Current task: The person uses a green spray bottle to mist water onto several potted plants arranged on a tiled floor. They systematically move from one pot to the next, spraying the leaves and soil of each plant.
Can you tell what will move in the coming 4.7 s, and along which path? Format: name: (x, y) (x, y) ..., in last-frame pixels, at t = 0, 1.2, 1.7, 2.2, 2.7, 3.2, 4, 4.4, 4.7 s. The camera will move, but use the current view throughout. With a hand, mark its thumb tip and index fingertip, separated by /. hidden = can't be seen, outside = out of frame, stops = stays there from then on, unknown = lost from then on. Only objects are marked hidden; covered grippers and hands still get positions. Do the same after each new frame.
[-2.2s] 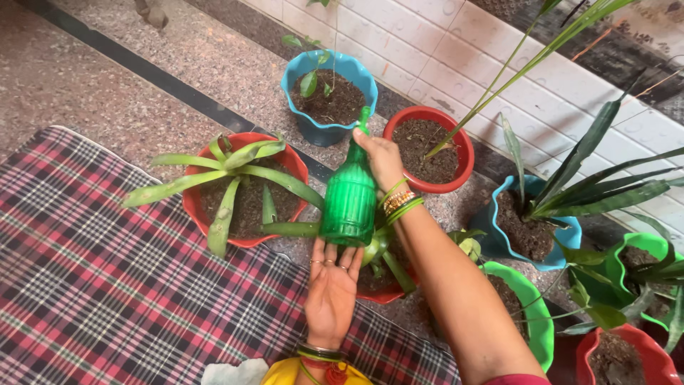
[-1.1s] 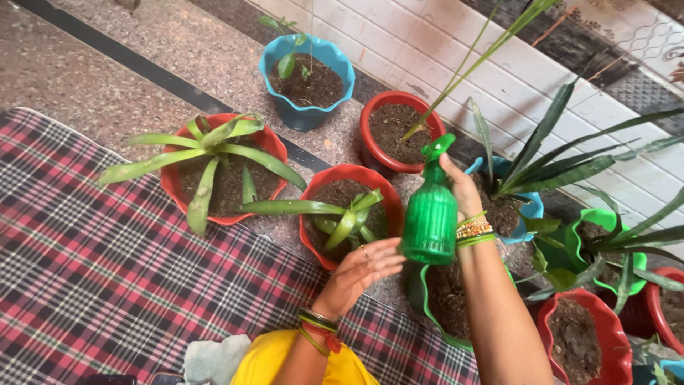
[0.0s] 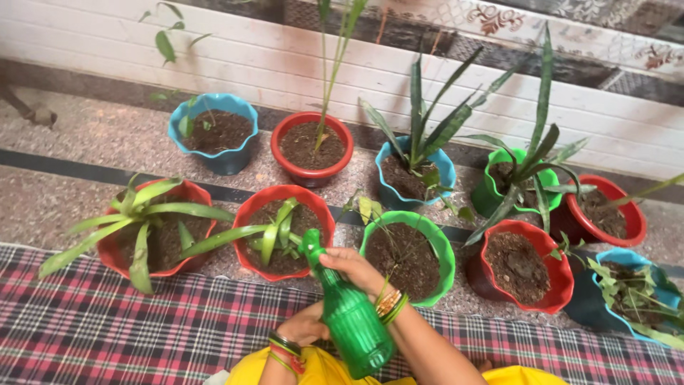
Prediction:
green spray bottle: (348, 312) (412, 306) (424, 327) (423, 329) (446, 270) (437, 271) (459, 316) (470, 285) (490, 256)
left hand: (326, 334)/(358, 298) (461, 336)/(470, 328) (436, 331)/(448, 321) (420, 319)/(433, 310) (416, 282)/(428, 274) (417, 284)/(429, 279) (420, 300)/(436, 299) (425, 289)/(441, 285) (454, 263)/(461, 260)
right hand: (323, 258)/(312, 261) (415, 307)/(406, 293) (429, 299)/(417, 298) (440, 297)/(433, 285) (486, 223)/(470, 218) (475, 224)/(458, 212) (512, 284)/(502, 281) (519, 250)/(510, 249) (526, 220)/(514, 221)

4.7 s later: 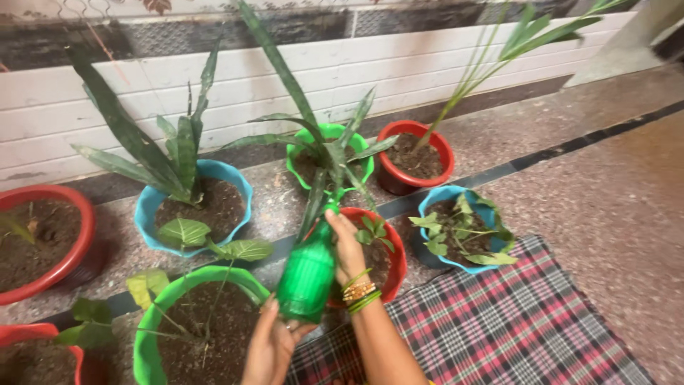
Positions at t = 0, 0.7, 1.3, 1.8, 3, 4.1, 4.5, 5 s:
green spray bottle: (310, 269) (317, 259) (311, 263) (323, 293) (314, 281) (318, 240) (301, 288) (317, 305)
left hand: (271, 303)/(287, 286) (280, 305)/(289, 282) (273, 311)/(282, 285) (299, 343)/(271, 294) (306, 325)/(295, 309) (304, 282)/(298, 267) (256, 331)/(254, 314) (278, 345)/(272, 327)
right hand: (329, 211)/(321, 216) (340, 200)/(331, 201) (333, 205)/(324, 198) (329, 232)/(328, 240) (328, 225)/(318, 231) (334, 184)/(324, 191) (336, 234)/(331, 236) (352, 252)/(340, 254)

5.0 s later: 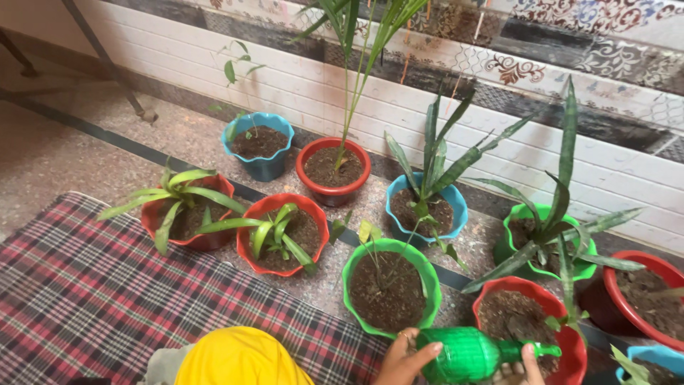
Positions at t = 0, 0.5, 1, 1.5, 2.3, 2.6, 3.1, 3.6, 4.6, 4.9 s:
green spray bottle: (473, 354) (503, 373) outside (603, 368) (657, 363) (653, 362) (624, 350) outside outside (496, 375)
left hand: (438, 349)/(434, 335) (463, 360)/(454, 344) outside/(545, 355) outside/(549, 353) (631, 383)/(587, 320) (625, 382)/(609, 335) (597, 353)/(574, 315) (595, 368)/(570, 333) (575, 352)/(547, 356) (563, 322)/(525, 332)
right hand: (532, 343)/(514, 337) (578, 376)/(570, 384) outside (681, 358)/(663, 346) outside outside outside outside (556, 370)/(543, 342) (507, 374)/(503, 352)

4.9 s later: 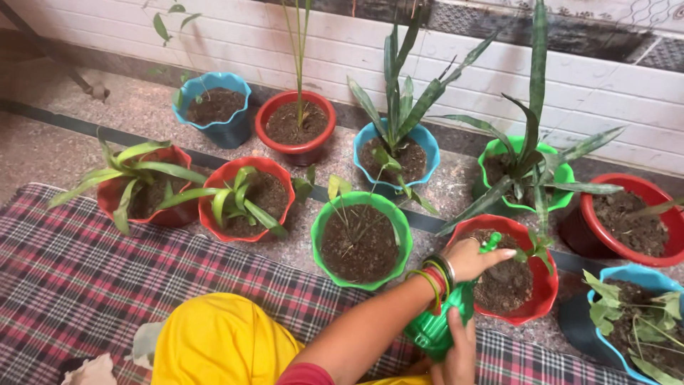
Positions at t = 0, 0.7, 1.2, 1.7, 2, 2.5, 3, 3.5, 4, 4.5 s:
green spray bottle: (447, 315) (351, 284) (206, 231) (192, 220) (190, 220) (190, 222) (209, 180) (245, 128) (284, 147) (316, 169)
left hand: (509, 257)/(477, 271) (348, 223)/(342, 218) (164, 201)/(173, 203) (160, 201)/(159, 195) (152, 205)/(159, 198) (154, 206)/(159, 201) (181, 149)/(177, 144) (227, 102)/(234, 114) (280, 111)/(281, 124) (310, 127)/(306, 140)
right hand: (454, 313)/(454, 293) (365, 294)/(367, 264) (216, 246)/(225, 216) (202, 232)/(211, 202) (202, 233)/(212, 204) (202, 242)/(214, 206) (222, 202)/(243, 179) (243, 128)/(257, 122) (273, 155)/(293, 141) (316, 186)/(330, 171)

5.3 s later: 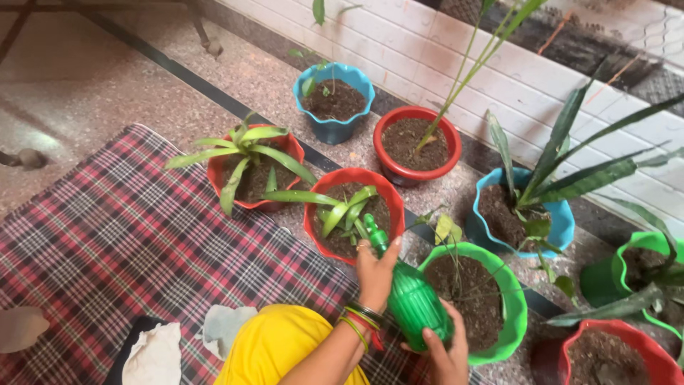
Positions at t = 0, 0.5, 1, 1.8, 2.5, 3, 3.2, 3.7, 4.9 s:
green spray bottle: (409, 294) (407, 304) (404, 305) (516, 384) outside (561, 341) (578, 315) (573, 303) (642, 356)
left hand: (400, 241)/(385, 239) (395, 252)/(379, 253) (399, 257)/(378, 251) (499, 322)/(481, 312) (501, 337)/(486, 331) (597, 298)/(563, 281) (609, 276)/(575, 259) (597, 261)/(566, 241) outside
right hand: (426, 331)/(440, 301) (426, 340)/(437, 308) (416, 336)/(431, 306) outside/(538, 380) outside (572, 373)/(586, 347) (578, 359)/(601, 332) (595, 359)/(606, 325) (626, 372)/(670, 369)

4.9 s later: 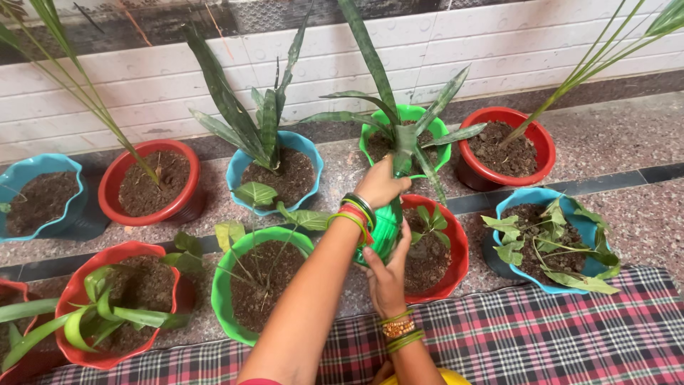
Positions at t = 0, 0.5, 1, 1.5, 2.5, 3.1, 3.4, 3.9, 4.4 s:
green spray bottle: (385, 222) (374, 235) (362, 299) (357, 308) (507, 258) (513, 263) (507, 261) (505, 257) (502, 249)
left hand: (410, 179)/(396, 162) (413, 203)/(395, 187) (403, 260)/(397, 243) (400, 271)/(389, 253) (573, 259)/(568, 220) (572, 271)/(534, 240) (563, 263)/(528, 235) (555, 256)/(533, 233) (547, 234)/(535, 220)
right hand: (368, 249)/(400, 217) (362, 264)/(375, 227) (352, 320)/(359, 291) (361, 322)/(342, 307) (501, 275)/(474, 246) (503, 273)/(489, 249) (501, 273)/(492, 250) (498, 270)/(492, 250) (512, 255)/(522, 236)

